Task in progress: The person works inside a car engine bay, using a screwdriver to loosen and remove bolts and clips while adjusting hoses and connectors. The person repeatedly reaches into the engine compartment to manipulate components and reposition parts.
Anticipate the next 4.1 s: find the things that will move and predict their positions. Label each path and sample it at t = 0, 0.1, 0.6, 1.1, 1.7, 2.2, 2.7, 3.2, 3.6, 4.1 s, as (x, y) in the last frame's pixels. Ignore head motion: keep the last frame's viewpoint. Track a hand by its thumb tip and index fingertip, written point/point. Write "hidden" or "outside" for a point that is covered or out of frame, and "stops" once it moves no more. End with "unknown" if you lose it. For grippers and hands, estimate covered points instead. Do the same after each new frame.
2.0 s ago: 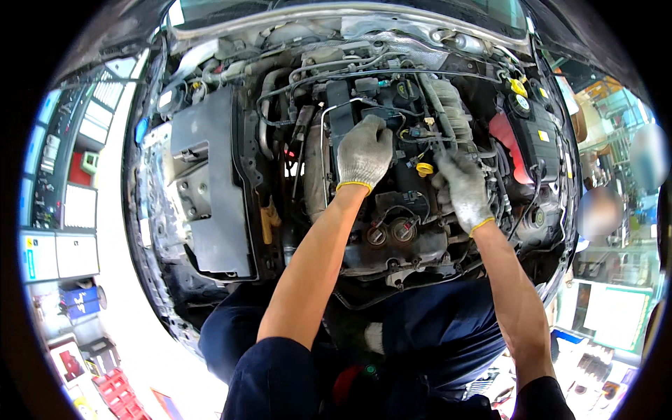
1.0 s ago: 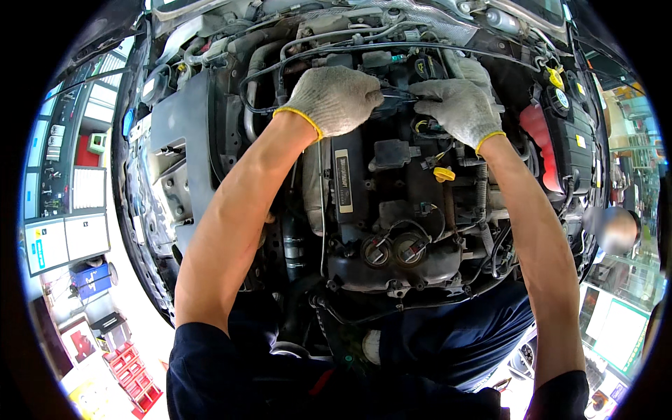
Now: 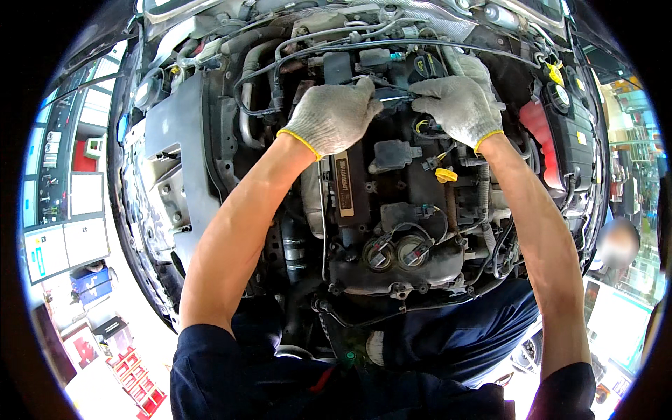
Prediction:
green-handled flat screwdriver: (386, 100) (397, 96) hidden hidden (377, 60) (380, 50) (362, 52) (366, 55) (369, 56) (370, 60)
left hand: (378, 104)/(363, 98) (381, 101)/(366, 95) (375, 60)/(365, 62) (378, 59)/(369, 59) (378, 63)/(372, 59) (372, 57)/(365, 53) (360, 60)/(352, 56) (362, 60)/(354, 60) (364, 64)/(357, 62) (369, 66)/(363, 67)
right hand: (421, 104)/(420, 90) (429, 102)/(428, 89) (434, 40)/(429, 28) (420, 62)/(411, 49) (422, 54)/(421, 48) (416, 26)/(424, 17) (438, 44)/(430, 38) (415, 31)/(423, 41) (424, 43)/(428, 44) (417, 29)/(424, 41)

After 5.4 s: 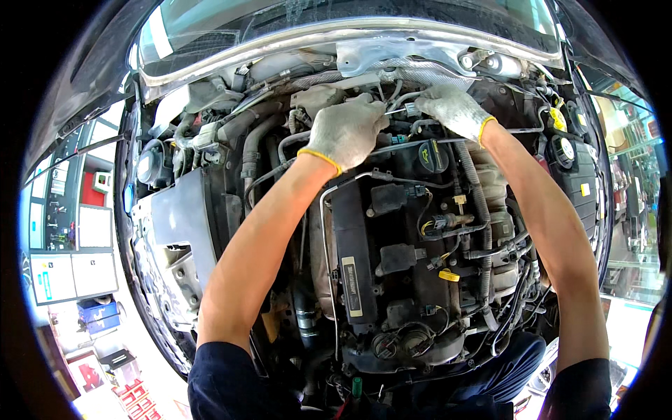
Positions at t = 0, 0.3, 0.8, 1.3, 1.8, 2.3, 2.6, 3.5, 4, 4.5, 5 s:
green-handled flat screwdriver: (391, 112) (395, 110) (391, 112) (391, 111) (391, 110) (384, 112) (392, 111) (389, 109) (406, 127) (391, 125) (404, 124)
wiring harness branch with gray-blue connector: (414, 109) (416, 108) (418, 109) (413, 108) (412, 108) (412, 107) (440, 90) (413, 98) hidden hidden hidden
left hand: (383, 120)/(373, 117) (380, 121)/(376, 121) (370, 121)/(373, 112) (370, 122)/(378, 112) (367, 121)/(381, 109) (376, 117)/(375, 115) (376, 121)/(382, 114) (371, 121)/(374, 110) (405, 133)/(395, 122) (400, 129)/(388, 120) (409, 126)/(403, 121)
right hand: (415, 103)/(424, 109) (418, 104)/(420, 105) (420, 110)/(416, 107) (418, 112)/(420, 110) (420, 111)/(419, 107) (422, 105)/(422, 107) (441, 99)/(436, 101) (424, 121)/(429, 118) (423, 131)/(429, 123) (414, 125)/(409, 122) (420, 123)/(417, 119)

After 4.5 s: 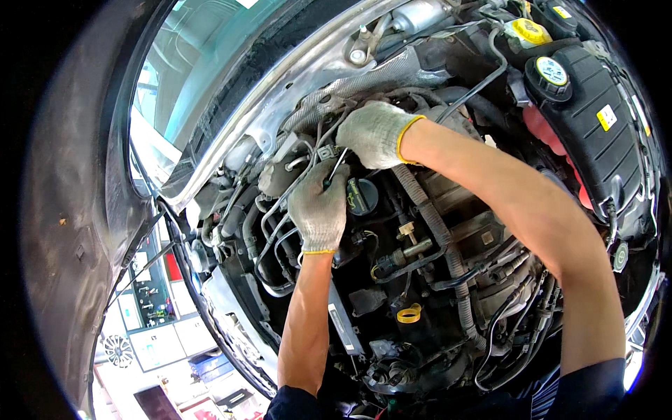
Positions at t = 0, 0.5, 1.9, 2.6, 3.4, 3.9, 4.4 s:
green-handled flat screwdriver: (336, 168) (346, 161) (313, 136) (342, 161) (330, 159) (328, 149) (339, 138)
wiring harness branch with gray-blue connector: hidden hidden (345, 128) (341, 95) (340, 129) (358, 65) (400, 53)
left hand: (344, 169)/(334, 162) (348, 162)/(347, 157) (327, 145)/(318, 138) (346, 171)/(343, 162) (337, 168)/(338, 167) (339, 157)/(334, 161) (343, 150)/(338, 155)
right hand: (366, 149)/(362, 148) (364, 149)/(362, 144) (362, 132)/(354, 118) (342, 113)/(348, 108) (343, 140)/(349, 129) (363, 76)/(358, 81) (390, 79)/(391, 86)

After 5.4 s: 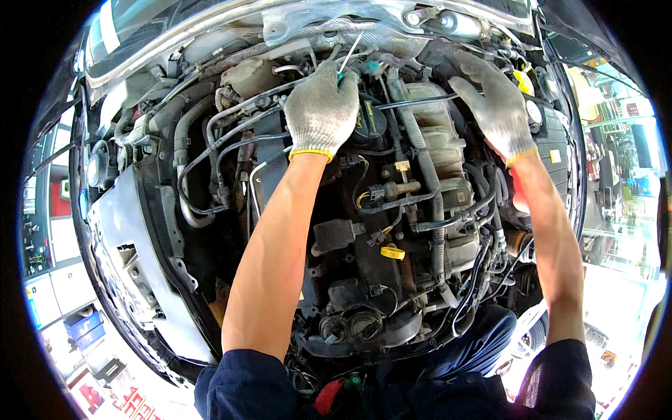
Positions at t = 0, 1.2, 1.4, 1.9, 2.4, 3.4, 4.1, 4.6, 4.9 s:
green-handled flat screwdriver: (345, 62) (337, 56) (301, 82) (356, 160) (468, 199) (431, 174) (471, 221) (472, 206) (472, 206)
left hand: (354, 73)/(340, 73) (351, 75)/(336, 77) (319, 99)/(304, 104) (357, 185)/(344, 162) (492, 196)/(479, 157) (367, 194)/(355, 182) (369, 213)/(360, 178) (365, 202)/(362, 174) (371, 208)/(374, 171)
right hand: (456, 82)/(462, 65) (421, 161)/(423, 141) (448, 172)/(443, 158) (454, 208)/(453, 190) (521, 218)/(475, 151) (439, 184)/(442, 170) (475, 233)/(478, 219) (473, 221)/(475, 208) (474, 220)/(475, 207)

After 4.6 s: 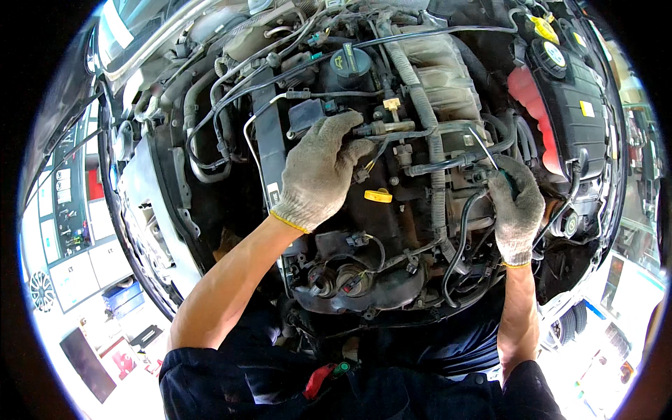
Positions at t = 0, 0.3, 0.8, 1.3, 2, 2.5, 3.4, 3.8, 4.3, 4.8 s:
green-handled flat screwdriver: (491, 160) (490, 160) (489, 160) (485, 164) (489, 166) (494, 158) (527, 172) (449, 245) (423, 288) (492, 302)
left hand: (361, 148)/(355, 119) (369, 155)/(367, 115) (369, 156)/(366, 119) (382, 152)/(365, 134) (360, 147)/(363, 134) (363, 142)/(369, 132) (372, 129)/(367, 114) (368, 121)/(345, 103) (336, 122)/(322, 109) (377, 123)/(371, 100)
right hand: (491, 176)/(496, 163) (492, 176)/(495, 161) (491, 176)/(495, 163) (486, 179)/(489, 166) (488, 181)/(493, 168) (496, 174)/(498, 163) (505, 170)/(511, 170) (445, 246)/(445, 224) (429, 299)/(442, 271) (482, 308)/(489, 297)

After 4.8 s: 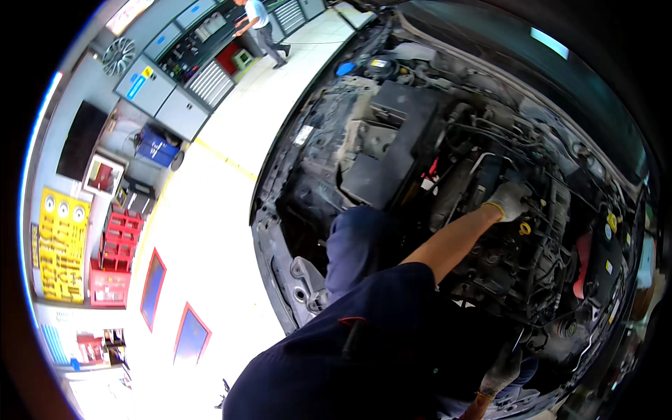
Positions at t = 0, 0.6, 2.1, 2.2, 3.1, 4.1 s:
green-handled flat screwdriver: (516, 343) (510, 351) (486, 366) (494, 356) (507, 290) (507, 297)
left hand: (527, 205)/(530, 194) (407, 132)/(413, 128) (515, 267)/(524, 250) (513, 266)/(519, 249) (503, 259)/(503, 250) (499, 251)/(504, 245)
right hand: (510, 343)/(513, 341) (498, 364)/(506, 357) (484, 367)/(491, 362) (488, 360)/(495, 355) (502, 294)/(503, 292) (502, 299)/(508, 291)

